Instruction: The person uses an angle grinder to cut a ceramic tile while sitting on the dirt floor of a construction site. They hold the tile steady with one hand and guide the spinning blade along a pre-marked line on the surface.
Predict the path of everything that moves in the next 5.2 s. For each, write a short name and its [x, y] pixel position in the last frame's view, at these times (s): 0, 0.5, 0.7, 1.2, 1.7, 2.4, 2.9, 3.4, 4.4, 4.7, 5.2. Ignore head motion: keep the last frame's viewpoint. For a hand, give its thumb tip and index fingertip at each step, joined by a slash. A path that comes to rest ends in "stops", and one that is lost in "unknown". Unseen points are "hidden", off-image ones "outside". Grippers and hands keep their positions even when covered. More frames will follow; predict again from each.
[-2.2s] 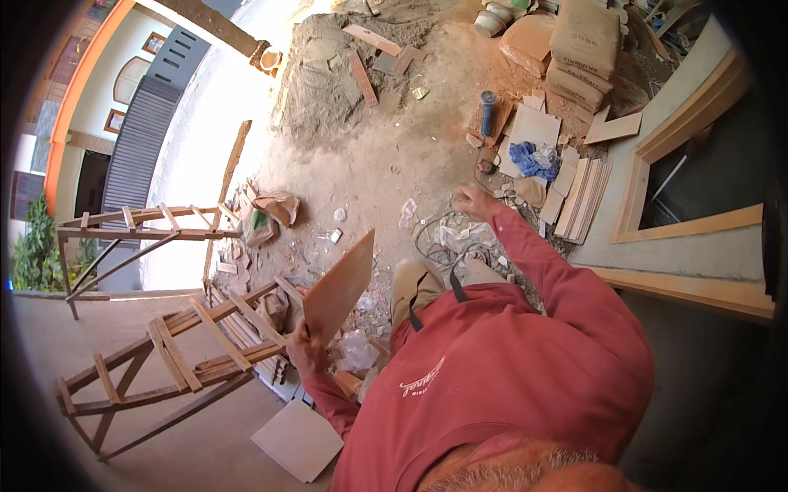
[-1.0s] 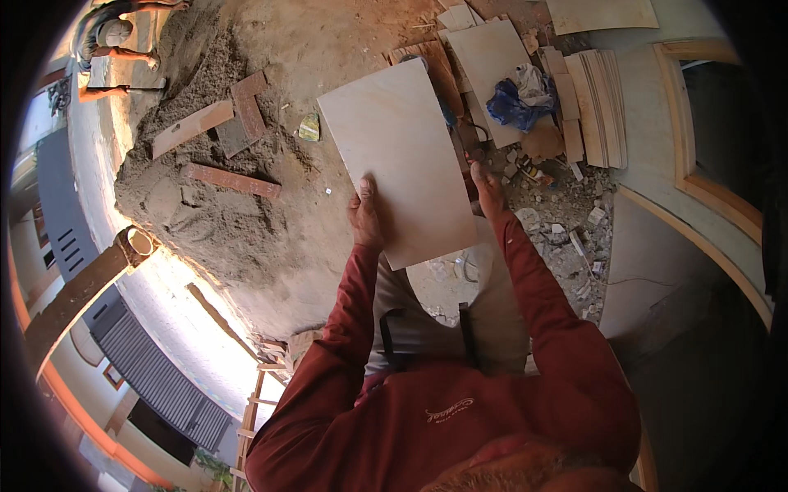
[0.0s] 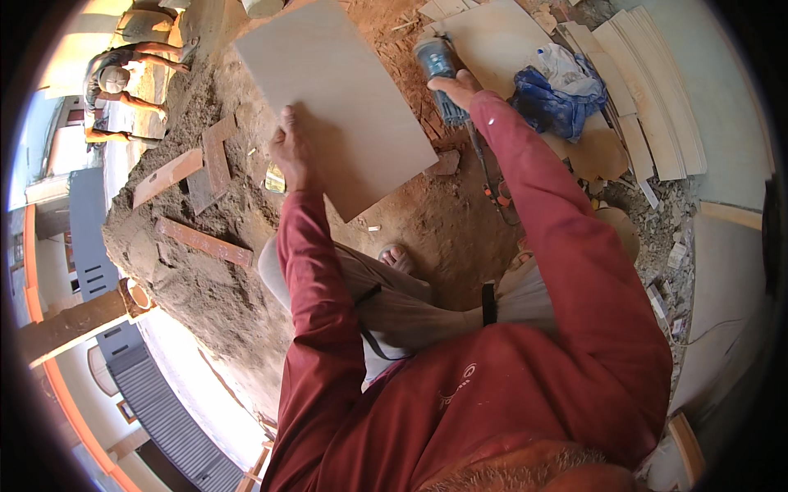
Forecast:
beige rectangular ceramic tile: [336, 105] [421, 107] [421, 110] [413, 112] [406, 120] [406, 120] [406, 120] [406, 120] [413, 115] [416, 114] [408, 120]
blue angle grinder: [445, 79] [593, 65] [582, 82] [542, 84] [469, 101] [472, 100] [492, 106] [511, 111] [530, 90] [532, 72] [408, 55]
left hand: [282, 106]/[305, 120] [385, 93]/[395, 109] [392, 105]/[382, 125] [376, 119]/[360, 130] [488, 117]/[506, 123] [512, 140]/[494, 109] [524, 145]/[492, 119] [527, 151]/[526, 139] [405, 112]/[385, 101] [406, 109]/[366, 101] [407, 111]/[361, 105]
right hand: [433, 86]/[449, 83] [599, 50]/[583, 45] [580, 55]/[571, 54] [532, 40]/[522, 38] [471, 67]/[435, 85] [496, 38]/[456, 58] [517, 51]/[477, 68] [556, 62]/[493, 68] [524, 83]/[510, 85] [534, 78]/[517, 72] [410, 90]/[427, 67]

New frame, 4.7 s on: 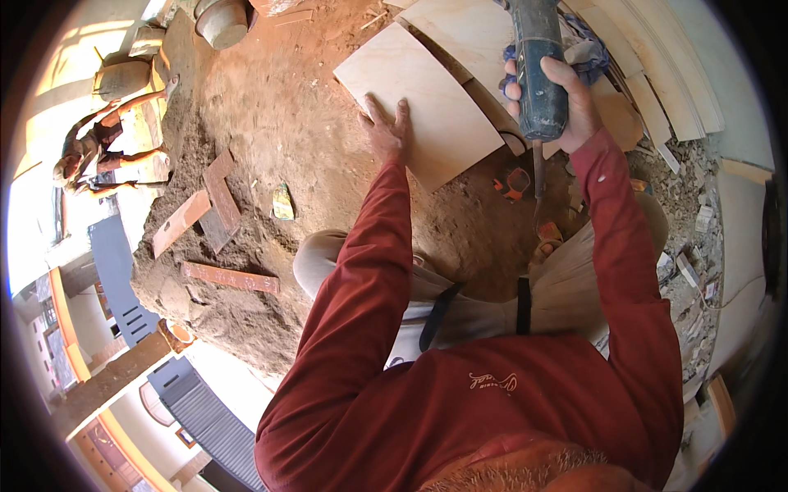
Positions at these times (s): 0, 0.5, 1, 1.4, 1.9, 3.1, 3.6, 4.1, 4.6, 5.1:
beige rectangular ceramic tile: [420, 105] [413, 112] [406, 115] [409, 113] hidden hidden [407, 112] stops
blue angle grinder: [539, 59] [395, 49] [381, 40] [384, 39] stops
right hand: [543, 61]/[521, 53] [407, 83]/[420, 53] [389, 68]/[405, 36] [388, 65]/[403, 39] [389, 67]/[404, 37] [387, 66]/[403, 42] [387, 68]/[402, 45] [387, 69]/[403, 41] [390, 74]/[406, 46] [392, 73]/[408, 37]

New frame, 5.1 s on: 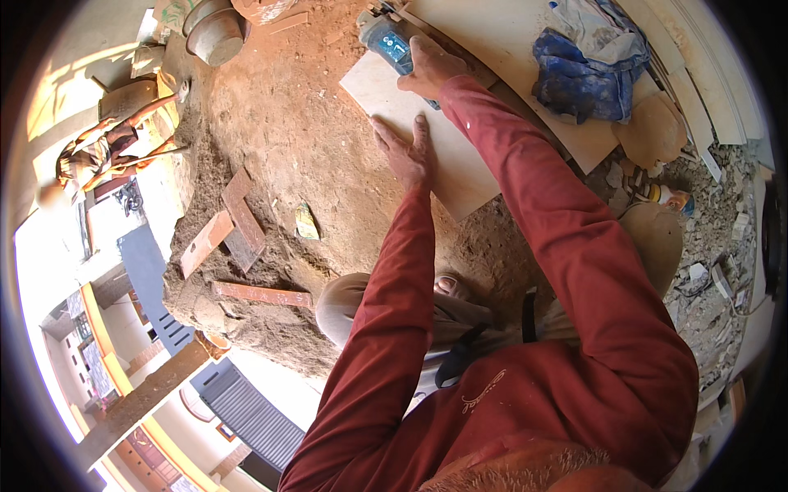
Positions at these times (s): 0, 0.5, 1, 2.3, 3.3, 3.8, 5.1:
right hand: [404, 81]/[418, 36] [406, 84]/[420, 43] [406, 84]/[420, 39] [408, 84]/[424, 54] [409, 82]/[425, 54] [411, 84]/[425, 45] [409, 81]/[428, 51]

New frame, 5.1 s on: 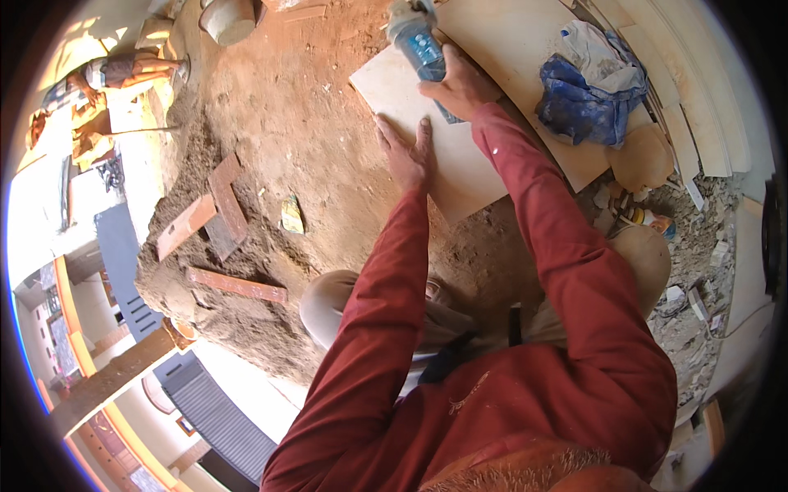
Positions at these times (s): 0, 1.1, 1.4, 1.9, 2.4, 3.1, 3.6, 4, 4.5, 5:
beige rectangular ceramic tile: [438, 128] [450, 106] [420, 121] [429, 111] [447, 106] [445, 105] [458, 101] [441, 99] [435, 105] [432, 108]
blue angle grinder: [422, 54] [543, 96] [474, 118] [373, 153] [359, 162] [353, 164] [358, 161] [341, 168] [345, 165] [348, 162]
left hand: [428, 123]/[377, 119] [399, 143]/[363, 154] [412, 172]/[416, 167] [416, 177]/[423, 169] [432, 176]/[426, 167] [433, 183]/[422, 176] [443, 182]/[423, 177] [428, 183]/[420, 179] [427, 179]/[432, 175] [419, 181]/[419, 172]
right hand: [422, 84]/[443, 59] [544, 107]/[540, 101] [481, 145]/[483, 128] [377, 185]/[385, 135] [373, 196]/[383, 141] [365, 195]/[374, 144] [365, 194]/[374, 145] [355, 198]/[364, 153] [360, 192]/[371, 152] [358, 192]/[371, 148]

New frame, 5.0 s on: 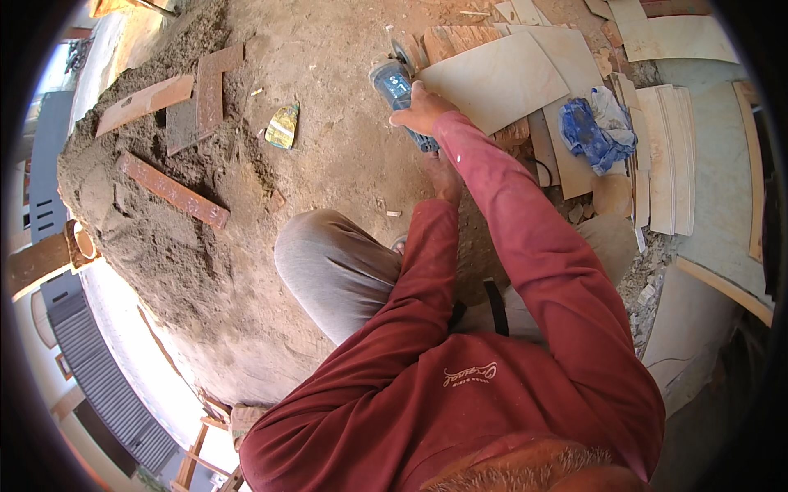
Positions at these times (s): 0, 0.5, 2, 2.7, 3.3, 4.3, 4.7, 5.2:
beige rectangular ceramic tile: [488, 86] [488, 84] [456, 102] [469, 107] [475, 114] [482, 114] stops
blue angle grinder: [396, 90] [396, 89] [641, 117] [644, 133] [633, 112] [414, 69] [405, 70] [406, 70]
left hand: [444, 139]/[445, 133] [440, 137]/[446, 131] [362, 109]/[366, 113] [421, 136]/[427, 138] [435, 130]/[422, 136] [458, 158]/[461, 157] [467, 179]/[465, 171] [466, 181]/[461, 173]
right hand: [397, 119]/[420, 91] [392, 114]/[414, 88] [651, 114]/[627, 103] [652, 122]/[633, 114] [639, 110]/[621, 107] [413, 106]/[441, 70] [398, 105]/[427, 73] [399, 102]/[425, 70]

